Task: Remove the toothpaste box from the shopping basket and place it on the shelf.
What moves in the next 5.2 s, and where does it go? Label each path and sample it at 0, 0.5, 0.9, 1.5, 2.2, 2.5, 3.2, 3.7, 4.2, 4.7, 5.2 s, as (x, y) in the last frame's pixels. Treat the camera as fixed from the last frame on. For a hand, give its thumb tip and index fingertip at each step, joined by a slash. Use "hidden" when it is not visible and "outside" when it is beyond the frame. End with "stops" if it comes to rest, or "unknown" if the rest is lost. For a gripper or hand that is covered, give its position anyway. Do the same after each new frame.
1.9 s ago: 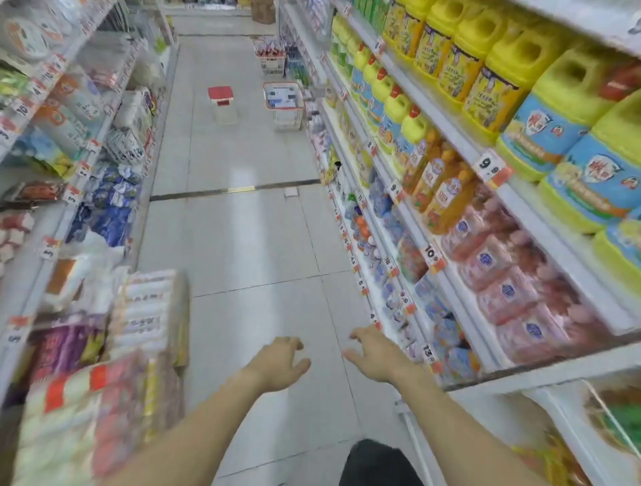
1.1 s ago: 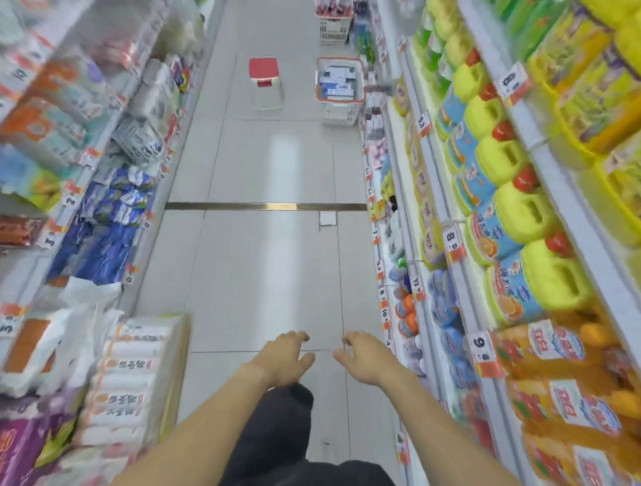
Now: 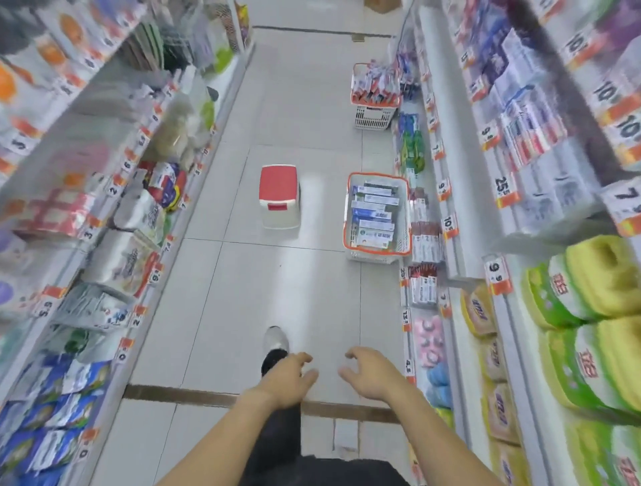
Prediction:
white toothpaste box with blue badge: hidden hidden hidden hidden (378, 198) (378, 198) (370, 200) (374, 190) (400, 151) (406, 158) (402, 165)
white toothpaste box with green badge: hidden hidden hidden hidden (362, 197) (362, 197) (364, 199) (365, 189) (389, 158) (398, 153) (398, 159)
left hand: (318, 371)/(307, 369) (311, 160)/(309, 164) (356, 82)/(353, 89) (397, 101)/(391, 103) (372, 187)/(379, 187) (361, 192)/(372, 189) (355, 193)/(370, 188) (364, 183)/(366, 188) (386, 151)/(389, 153) (396, 152)/(402, 159) (393, 159)/(399, 167)
right hand: (340, 368)/(348, 355) (332, 162)/(339, 167) (369, 91)/(372, 101) (396, 113)/(397, 122) (374, 194)/(378, 200) (360, 197)/(371, 204) (352, 197)/(360, 209) (361, 192)/(364, 199) (383, 170)/(388, 175) (387, 163)/(396, 170) (389, 167)/(399, 175)

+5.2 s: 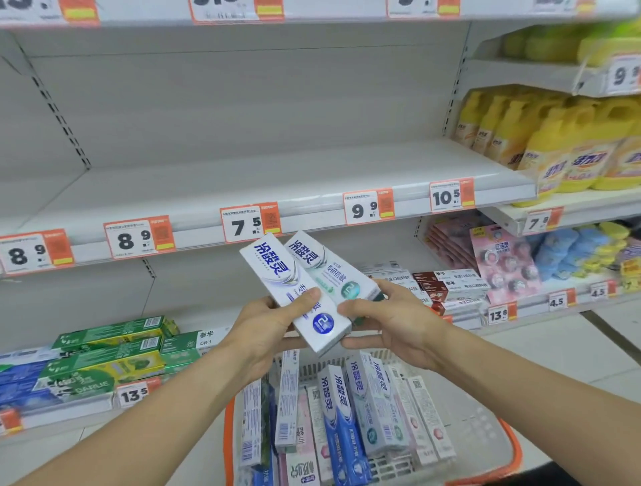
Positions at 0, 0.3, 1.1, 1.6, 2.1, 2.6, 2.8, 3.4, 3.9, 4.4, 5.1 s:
white toothpaste box with blue badge: (295, 294) (316, 295) (339, 217) (363, 162) (361, 147) (375, 170) (372, 172) (384, 176) stops
white toothpaste box with green badge: (334, 275) (356, 279) (464, 155) (458, 158) (451, 172) (448, 173) (451, 172) (466, 167) stops
white toothpaste box with green badge and colorful back: (287, 399) (287, 399) (287, 399) (287, 399) (287, 399) (287, 399) (287, 399) (287, 399) (287, 399) (287, 399) (318, 390)
left hand: (321, 296)/(316, 295) (348, 303)/(338, 300) (332, 207)/(310, 200) (367, 154)/(348, 151) (357, 132)/(334, 142) (370, 182)/(350, 161) (360, 186)/(343, 164) (365, 191)/(362, 162) (364, 201)/(361, 179) (302, 445)/(283, 398) (332, 436)/(310, 398)
right hand: (336, 314)/(344, 293) (357, 316)/(362, 292) (508, 160)/(507, 141) (487, 123)/(487, 131) (462, 153)/(455, 157) (472, 149)/(465, 163) (460, 154)/(461, 159) (448, 171)/(449, 161) (388, 235)/(383, 230) (357, 420)/(355, 405) (375, 454)/(380, 429)

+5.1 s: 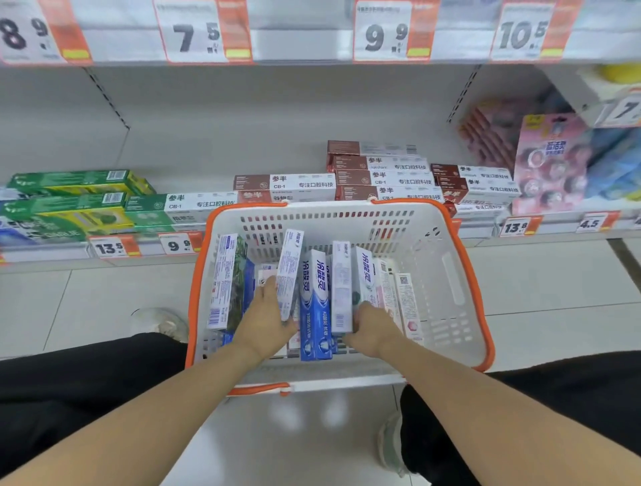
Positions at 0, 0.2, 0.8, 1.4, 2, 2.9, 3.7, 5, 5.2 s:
white toothpaste box with green badge and colorful back: (289, 274) (286, 288) (307, 227) (300, 128) (279, 122) (333, 163) (510, 53) outside outside
white toothpaste box with green badge: (342, 287) (337, 282) (384, 224) (355, 176) (336, 103) (388, 116) outside outside outside
left hand: (298, 318)/(281, 280) (296, 330)/(285, 315) (305, 251)/(293, 242) (292, 155)/(289, 151) (313, 162)/(308, 142) (328, 121)/(302, 90) outside outside outside
right hand: (340, 338)/(351, 318) (318, 324)/(352, 298) (402, 215)/(394, 233) (378, 237)/(350, 204) (336, 190)/(322, 130) (408, 214)/(391, 147) (584, 50)/outside outside outside

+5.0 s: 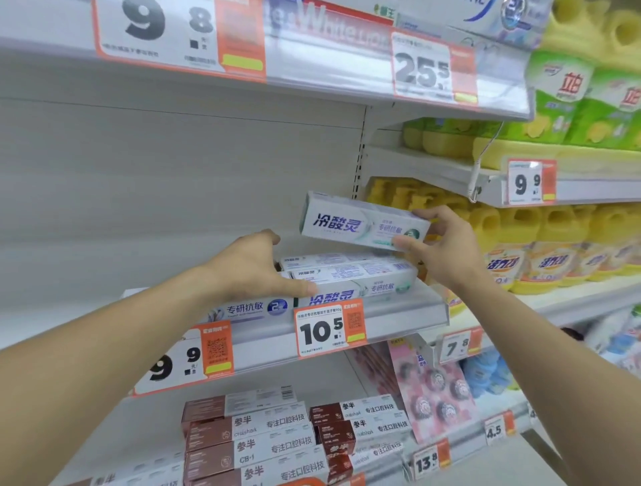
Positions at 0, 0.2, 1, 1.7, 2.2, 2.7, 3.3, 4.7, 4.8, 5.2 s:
white toothpaste box with green badge: (365, 222) (342, 232) (328, 247) (334, 247) stops
left hand: (319, 289)/(280, 238) (315, 293)/(278, 243) (321, 290)/(300, 260) outside outside outside outside outside outside outside
right hand: (394, 238)/(412, 216) (372, 236)/(384, 215) (362, 246)/(365, 239) outside outside outside outside outside outside outside

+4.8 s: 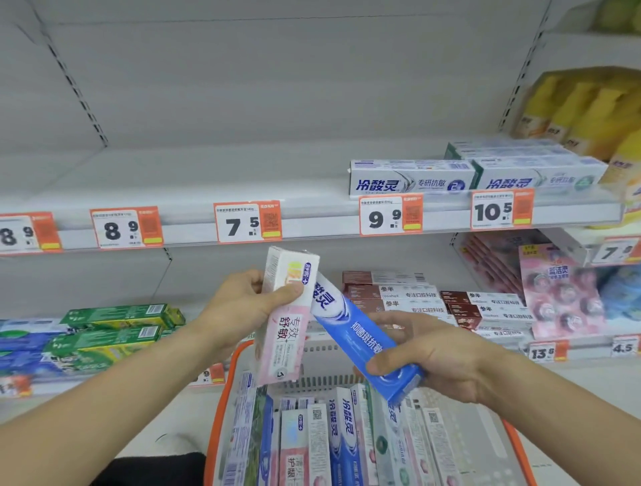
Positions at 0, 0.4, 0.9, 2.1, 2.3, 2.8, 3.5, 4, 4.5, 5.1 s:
pink and white toothpaste box: (286, 317) (296, 336) (325, 334) (244, 288) (254, 290) (268, 299) (278, 296) (242, 288) (242, 265) (106, 149)
blue and white toothpaste box: (362, 337) (388, 299) (364, 289) (248, 186) (253, 185) (258, 188) (282, 191) (282, 185) stops
left hand: (301, 289)/(289, 281) (293, 277)/(295, 291) (312, 255)/(322, 259) (229, 222)/(237, 247) (238, 223)/(245, 247) (247, 228)/(256, 253) (245, 226)/(254, 250) (186, 219)/(206, 245) (182, 207)/(208, 231) (74, 209)/(67, 187)
right hand: (370, 381)/(354, 333) (437, 315)/(392, 304) (397, 349)/(373, 299) (311, 188)/(298, 157) (325, 187)/(319, 166) (359, 189)/(356, 162) (346, 190)/(334, 179) (298, 198)/(301, 201) (293, 267)/(285, 249) (161, 141)/(164, 126)

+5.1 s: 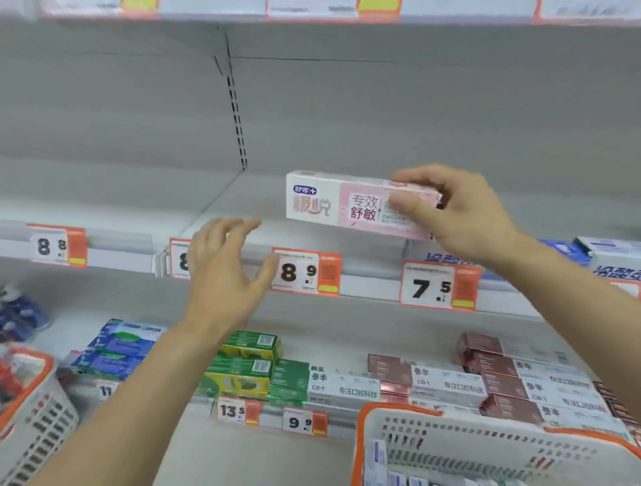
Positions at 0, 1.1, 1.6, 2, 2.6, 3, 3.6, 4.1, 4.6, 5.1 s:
pink and white toothpaste box: (361, 205) (209, 228) (205, 230) (204, 239) hidden hidden hidden hidden hidden hidden
left hand: (273, 251)/(259, 224) (214, 270)/(158, 232) (211, 273)/(165, 239) (320, 331)/(324, 322) outside outside/(449, 481) outside outside outside (465, 429)/(455, 472)
right hand: (392, 195)/(391, 178) (251, 236)/(248, 215) (254, 239)/(246, 213) (371, 339)/(361, 339) outside outside outside outside outside outside

